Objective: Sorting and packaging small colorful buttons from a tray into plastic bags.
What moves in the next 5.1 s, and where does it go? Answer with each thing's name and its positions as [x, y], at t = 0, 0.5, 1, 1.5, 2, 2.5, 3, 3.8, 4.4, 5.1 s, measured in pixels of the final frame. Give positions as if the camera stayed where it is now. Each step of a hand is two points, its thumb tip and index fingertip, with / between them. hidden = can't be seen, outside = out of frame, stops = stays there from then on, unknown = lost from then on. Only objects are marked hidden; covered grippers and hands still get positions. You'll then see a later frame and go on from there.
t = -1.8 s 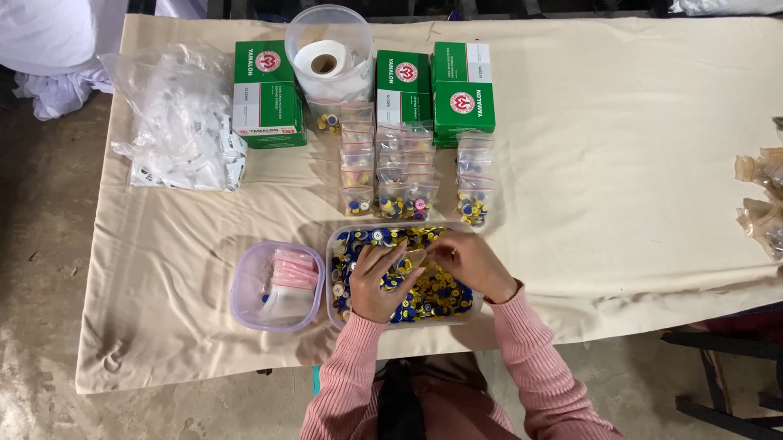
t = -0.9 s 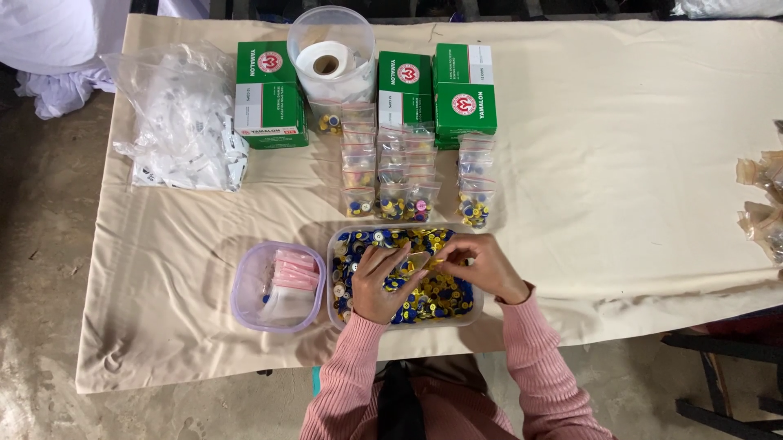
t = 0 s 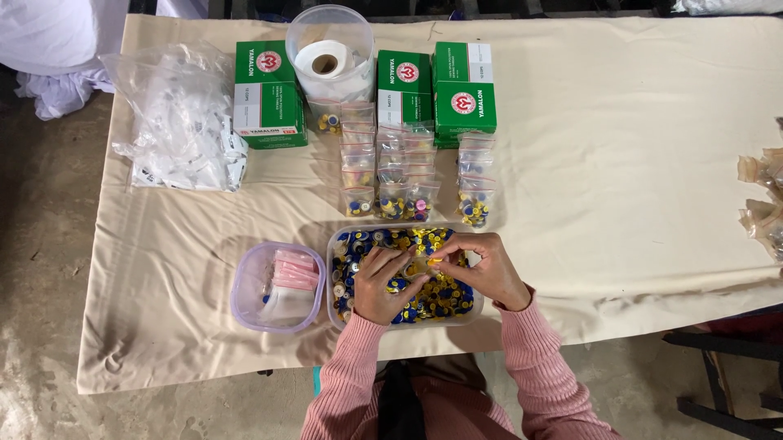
right hand: [433, 262]/[430, 255] [429, 263]/[425, 255] [432, 269]/[423, 262] [431, 271]/[432, 259] [419, 301]/[420, 290] [419, 281]/[421, 274] [435, 258]/[431, 249] [428, 266]/[425, 255] [423, 269]/[423, 259] [429, 265]/[424, 259]

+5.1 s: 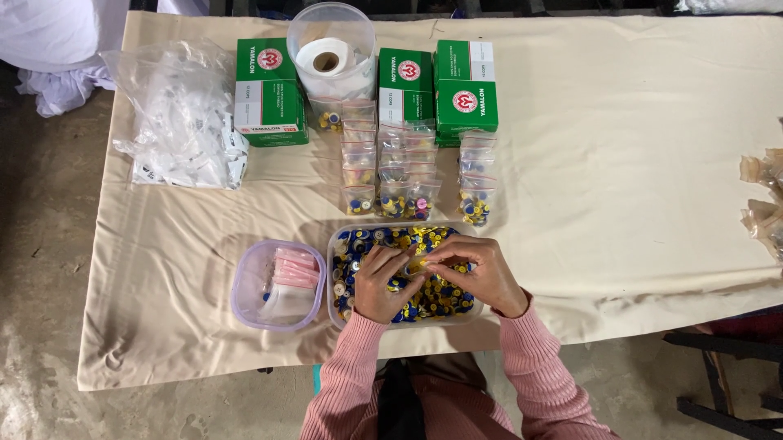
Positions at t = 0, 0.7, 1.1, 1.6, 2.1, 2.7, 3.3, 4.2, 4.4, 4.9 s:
right hand: [429, 264]/[424, 258] [429, 265]/[422, 258] [427, 265]/[421, 260] [450, 231]/[444, 224] [420, 282]/[418, 280] [431, 268]/[431, 265] [428, 258]/[423, 255] [439, 245]/[433, 241] [425, 281]/[423, 277] [413, 287]/[421, 286]

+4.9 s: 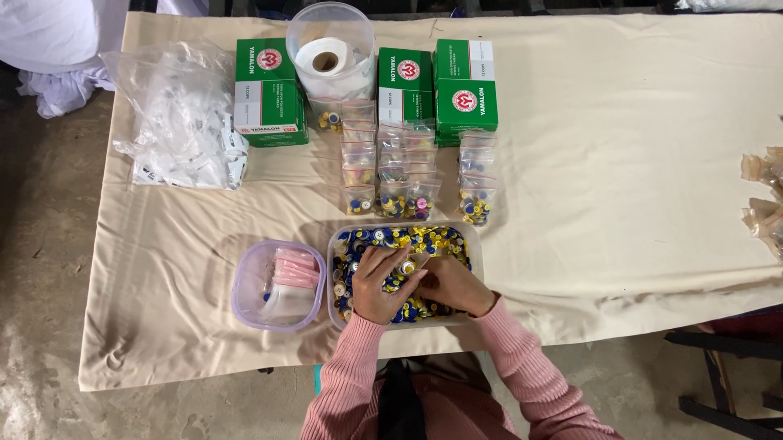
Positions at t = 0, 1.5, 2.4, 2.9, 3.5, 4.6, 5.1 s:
right hand: [413, 287]/[422, 285] [428, 266]/[420, 259] [422, 263]/[419, 260] [435, 243]/[430, 238] [408, 278]/[420, 284] [425, 261]/[421, 252] [427, 249]/[424, 242]

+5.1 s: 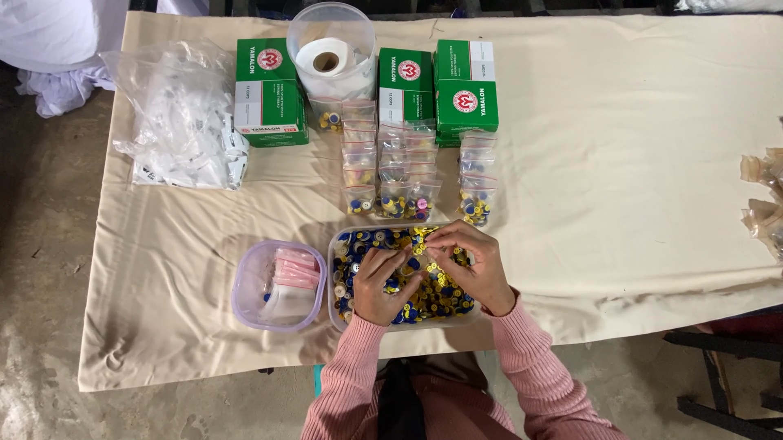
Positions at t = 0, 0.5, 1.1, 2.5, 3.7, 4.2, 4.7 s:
small clear zip bag of buttons: [404, 270] [412, 261] [418, 267] [316, 180] [328, 123] stops
left hand: [420, 268]/[414, 251] [424, 266]/[401, 236] [415, 262]/[410, 269] [319, 174]/[318, 169] [312, 116]/[307, 114] [297, 138]/[287, 132] [284, 287]/[275, 296]
right hand: [428, 250]/[425, 243] [411, 273]/[412, 245] [422, 275]/[427, 272] [454, 252]/[449, 252] [459, 258]/[454, 261] [463, 258]/[459, 262] [468, 266]/[465, 265]

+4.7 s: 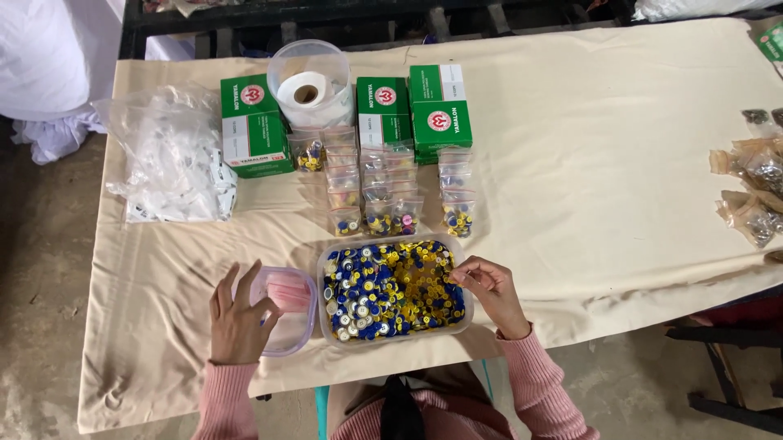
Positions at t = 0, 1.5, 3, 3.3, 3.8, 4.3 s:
small clear zip bag: hidden [406, 320] [411, 315] [402, 306] [407, 304] [378, 292]
left hand: [279, 307]/[271, 316] [414, 338]/[405, 337] [384, 304]/[380, 278] [383, 306]/[362, 280] [411, 304]/[409, 288] [397, 288]/[372, 270]
right hand: [456, 276]/[452, 274] [408, 334]/[408, 322] [423, 319]/[418, 328] [422, 316]/[425, 313] [406, 308]/[406, 302] [413, 316]/[414, 308]

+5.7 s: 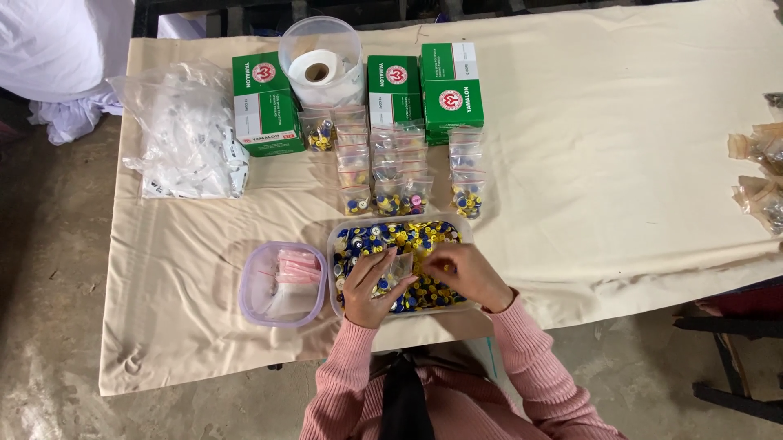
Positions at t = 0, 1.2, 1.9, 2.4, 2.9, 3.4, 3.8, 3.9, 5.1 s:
right hand: [423, 269]/[421, 267] [412, 270]/[408, 260] [411, 257]/[407, 247] [407, 261]/[404, 254] [404, 269]/[401, 260] [421, 286]/[420, 277] [413, 281]/[413, 277] [414, 277]/[414, 273] [413, 265]/[405, 253]

